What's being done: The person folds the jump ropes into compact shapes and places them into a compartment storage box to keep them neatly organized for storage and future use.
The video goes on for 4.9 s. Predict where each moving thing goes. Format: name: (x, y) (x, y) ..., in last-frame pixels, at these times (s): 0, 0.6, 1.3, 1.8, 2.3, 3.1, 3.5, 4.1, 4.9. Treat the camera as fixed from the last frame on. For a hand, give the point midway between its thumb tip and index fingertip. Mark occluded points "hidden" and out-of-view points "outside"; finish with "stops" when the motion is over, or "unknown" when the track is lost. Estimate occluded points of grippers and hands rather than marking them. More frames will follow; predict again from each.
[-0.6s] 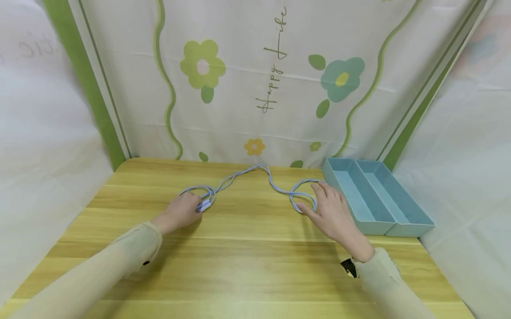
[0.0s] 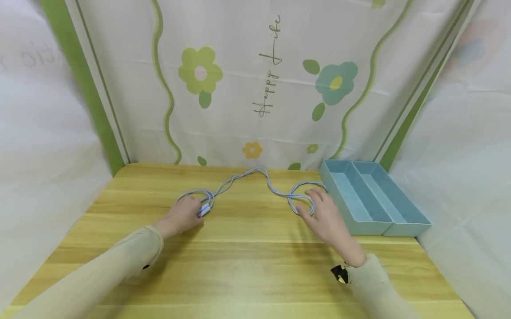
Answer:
light blue jump rope: (232, 181) (229, 181) (229, 182) (228, 182) (230, 183) (240, 188) (245, 188) (253, 185) (257, 190)
left hand: (196, 220) (197, 221) (199, 216) (206, 210) (214, 201) (228, 197) (233, 194) (237, 191) (237, 196)
right hand: (302, 201) (293, 207) (287, 208) (279, 208) (271, 205) (246, 192) (250, 192) (260, 191) (264, 193)

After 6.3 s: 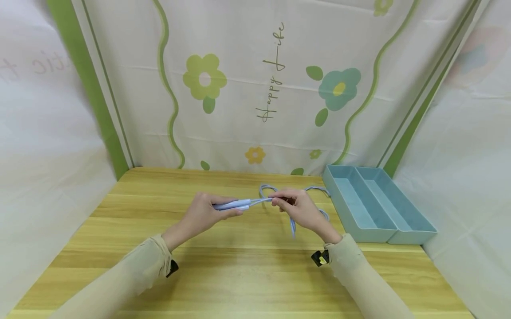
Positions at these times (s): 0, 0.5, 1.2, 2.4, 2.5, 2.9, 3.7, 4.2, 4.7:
left hand: (239, 209) (240, 209) (242, 211) (236, 215) (235, 215) (229, 211) (223, 215) (219, 208) (228, 206)
right hand: (272, 201) (272, 202) (272, 201) (273, 201) (273, 203) (276, 211) (281, 214) stops

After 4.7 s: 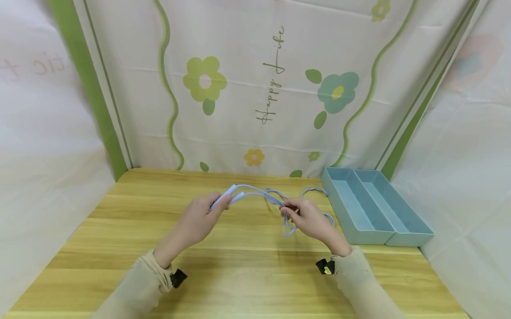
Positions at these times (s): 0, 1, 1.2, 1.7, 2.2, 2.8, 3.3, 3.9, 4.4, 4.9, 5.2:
light blue jump rope: (267, 196) (278, 195) (279, 193) (269, 194) (266, 198) (264, 201) (264, 203) (263, 203) (260, 201) (247, 196) (244, 194)
left hand: (228, 206) (247, 204) (250, 205) (255, 211) (258, 216) (264, 216) (262, 220) (261, 220) (256, 214) (245, 208) (244, 207)
right hand: (281, 215) (275, 206) (273, 206) (271, 206) (267, 207) (264, 209) (265, 211) (265, 211) (264, 212) (251, 225) (258, 226)

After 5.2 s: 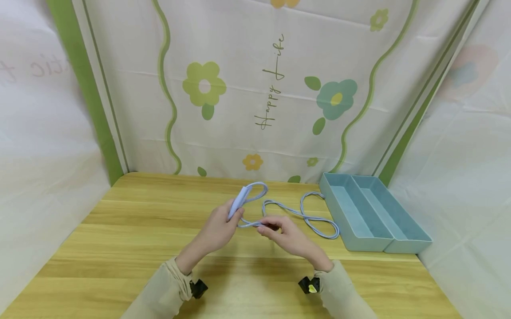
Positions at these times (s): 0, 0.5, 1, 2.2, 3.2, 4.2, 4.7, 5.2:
light blue jump rope: (244, 200) (250, 202) (261, 208) (266, 228) (271, 229) (261, 217) (250, 202) (243, 196)
left hand: (243, 213) (245, 220) (255, 218) (265, 235) (268, 232) (256, 224) (245, 210) (238, 200)
right hand: (257, 232) (270, 226) (280, 224) (270, 230) (273, 222) (270, 225) (262, 230) (252, 237)

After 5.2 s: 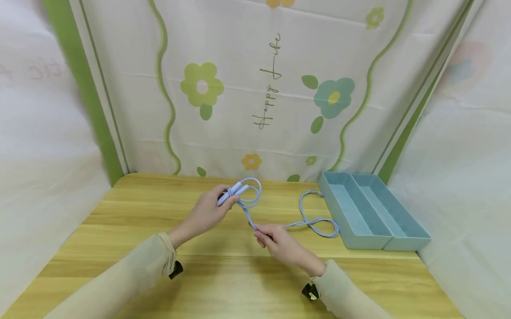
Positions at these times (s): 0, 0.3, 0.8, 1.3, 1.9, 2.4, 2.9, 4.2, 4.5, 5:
light blue jump rope: (240, 195) (244, 195) (247, 204) (253, 214) (255, 230) (258, 228) (258, 227) (262, 228) stops
left hand: (236, 199) (243, 199) (246, 213) (250, 222) (255, 237) (260, 232) (261, 231) (259, 235) (261, 231) (261, 231)
right hand: (250, 236) (246, 243) (256, 243) (260, 235) (257, 231) (260, 226) (260, 225) (265, 221) stops

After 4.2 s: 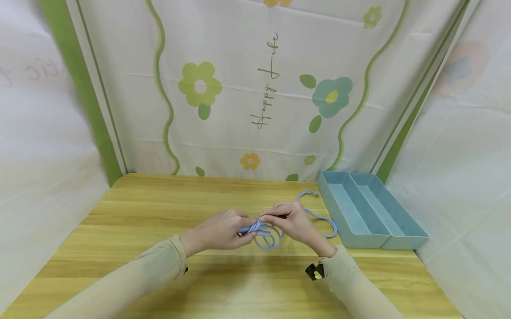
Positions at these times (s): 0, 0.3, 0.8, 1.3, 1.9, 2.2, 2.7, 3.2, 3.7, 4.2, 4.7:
light blue jump rope: (259, 228) (260, 226) (261, 227) (259, 227) (260, 228) (262, 226) (258, 212) (251, 198) (250, 198) (254, 202) (258, 213)
left hand: (257, 234) (259, 230) (259, 230) (259, 228) (261, 230) (262, 226) (256, 210) (246, 195) (244, 195) (253, 203) (257, 218)
right hand: (263, 221) (264, 217) (264, 219) (265, 219) (265, 218) (266, 216) (269, 222) (258, 220) (256, 223) (255, 229) (263, 239)

